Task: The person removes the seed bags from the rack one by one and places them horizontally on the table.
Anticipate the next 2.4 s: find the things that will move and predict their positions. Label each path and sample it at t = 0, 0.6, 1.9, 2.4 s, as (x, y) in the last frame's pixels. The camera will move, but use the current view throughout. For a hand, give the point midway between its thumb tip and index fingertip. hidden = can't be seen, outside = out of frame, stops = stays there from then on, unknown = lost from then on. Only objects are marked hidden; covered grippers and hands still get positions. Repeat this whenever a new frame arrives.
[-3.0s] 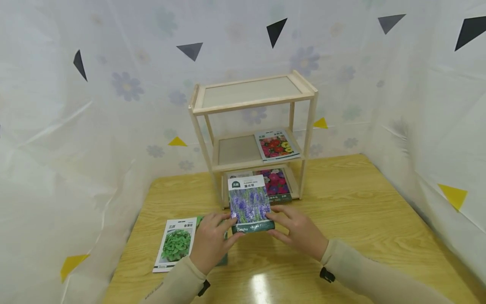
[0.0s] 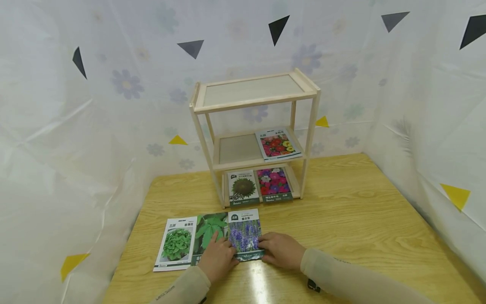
left hand: (239, 259) (239, 259) (261, 186) (266, 167)
right hand: (262, 253) (262, 253) (286, 166) (287, 158)

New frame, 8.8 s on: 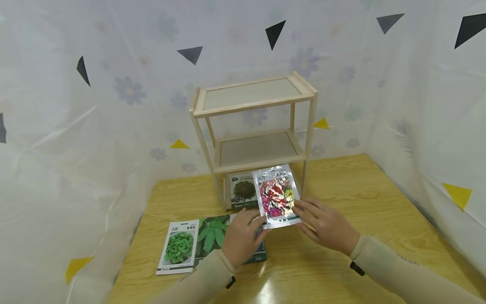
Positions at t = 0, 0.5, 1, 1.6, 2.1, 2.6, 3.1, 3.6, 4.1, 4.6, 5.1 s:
white seed bag with red and yellow flowers: (277, 197) (278, 210) (278, 220) (280, 229) (283, 230) stops
left hand: (271, 224) (272, 235) (272, 244) (275, 253) (277, 251) (278, 253) (277, 257) (275, 258) (275, 258) (275, 254) (259, 225)
right hand: (297, 217) (296, 228) (296, 239) (298, 247) (299, 247) (300, 248) (300, 249) (298, 250) (299, 250) (297, 247) (285, 225)

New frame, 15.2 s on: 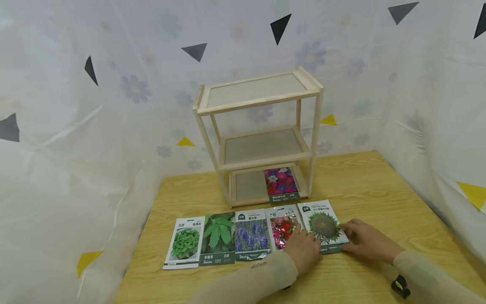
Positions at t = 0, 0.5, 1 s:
left hand: (321, 252) (299, 214) (279, 194)
right hand: (341, 236) (314, 211) (293, 193)

